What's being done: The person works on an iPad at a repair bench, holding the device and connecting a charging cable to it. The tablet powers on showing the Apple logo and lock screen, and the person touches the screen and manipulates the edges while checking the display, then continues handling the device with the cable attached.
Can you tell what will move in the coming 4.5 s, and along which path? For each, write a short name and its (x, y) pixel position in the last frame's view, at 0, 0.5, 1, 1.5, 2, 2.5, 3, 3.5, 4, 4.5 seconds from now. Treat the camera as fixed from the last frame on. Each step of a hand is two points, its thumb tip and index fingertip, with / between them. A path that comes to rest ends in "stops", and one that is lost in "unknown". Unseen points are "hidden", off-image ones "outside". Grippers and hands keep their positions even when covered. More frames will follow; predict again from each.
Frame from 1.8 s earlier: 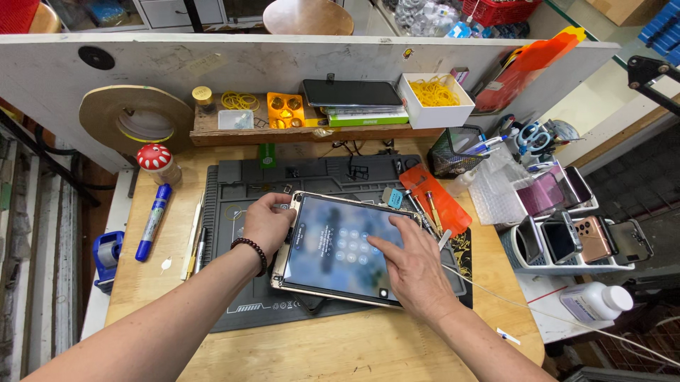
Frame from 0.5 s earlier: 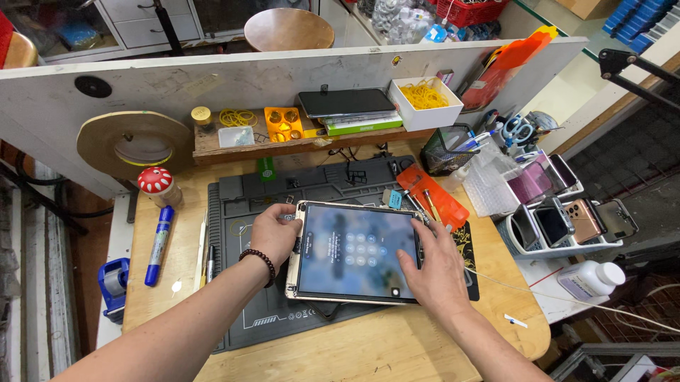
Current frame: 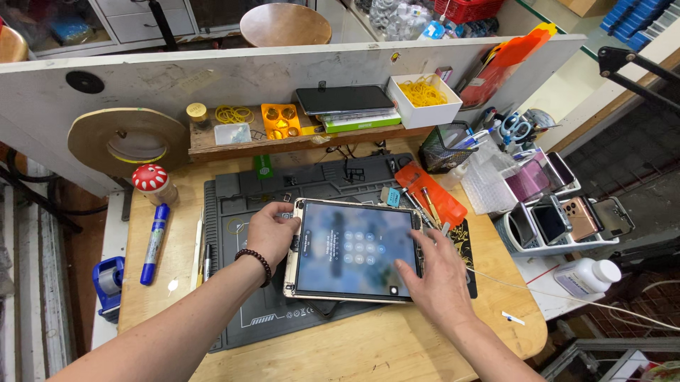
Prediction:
white charging cable: (540, 293) (546, 293) (546, 294) (547, 295) (548, 293) (549, 281) (561, 284) (564, 306) (572, 287) (568, 277)
left hand: (298, 220)/(294, 210) (291, 228)/(290, 209) (303, 250)/(299, 230) (292, 234)/(285, 208) (293, 217)/(300, 218) (294, 219)/(300, 219) (294, 218)/(301, 220) (292, 219)/(301, 219) (290, 219)/(299, 217) (289, 220)/(292, 212)
right hand: (399, 265)/(415, 232) (438, 253)/(433, 240) (428, 258)/(427, 244) (444, 249)/(446, 244) (428, 260)/(426, 249) (430, 259)/(427, 252) (440, 259)/(440, 254) (436, 253)/(434, 259) (426, 255)/(428, 264) (423, 252)/(425, 261)

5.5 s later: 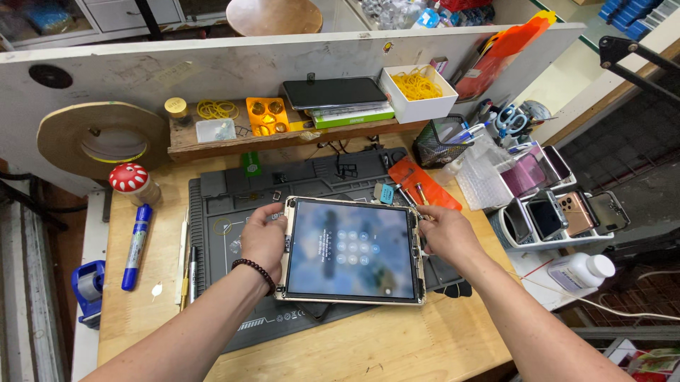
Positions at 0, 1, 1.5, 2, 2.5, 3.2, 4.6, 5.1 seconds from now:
right hand: (423, 225)/(419, 210) (316, 197)/(312, 198) (414, 193)/(416, 188) (421, 218)/(420, 217) (420, 221)/(417, 210) stops

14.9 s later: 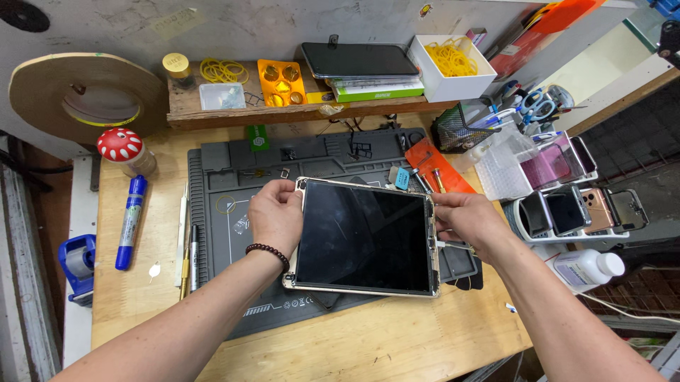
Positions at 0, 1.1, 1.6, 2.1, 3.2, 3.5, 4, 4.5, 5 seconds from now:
right hand: (437, 211)/(429, 202) (427, 197)/(424, 195) (427, 197)/(422, 195) (426, 196)/(422, 194) (424, 200)/(423, 194) (432, 200)/(432, 177) (431, 198)/(431, 174) (432, 200)/(431, 175) (432, 207)/(432, 192)

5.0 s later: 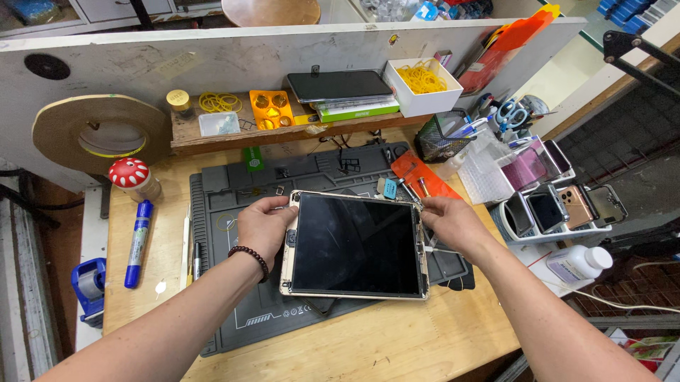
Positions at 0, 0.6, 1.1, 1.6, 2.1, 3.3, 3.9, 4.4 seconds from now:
white charging cable: (551, 283) (551, 283) (551, 283) (551, 283) (551, 283) (589, 288) (589, 292) (591, 326)
right hand: (421, 214)/(422, 201) (425, 220)/(422, 209) (422, 221)/(421, 209) (421, 221)/(420, 210) (421, 221)/(420, 208) (426, 251)/(424, 244) (424, 250)/(424, 246) (438, 255)/(434, 256)

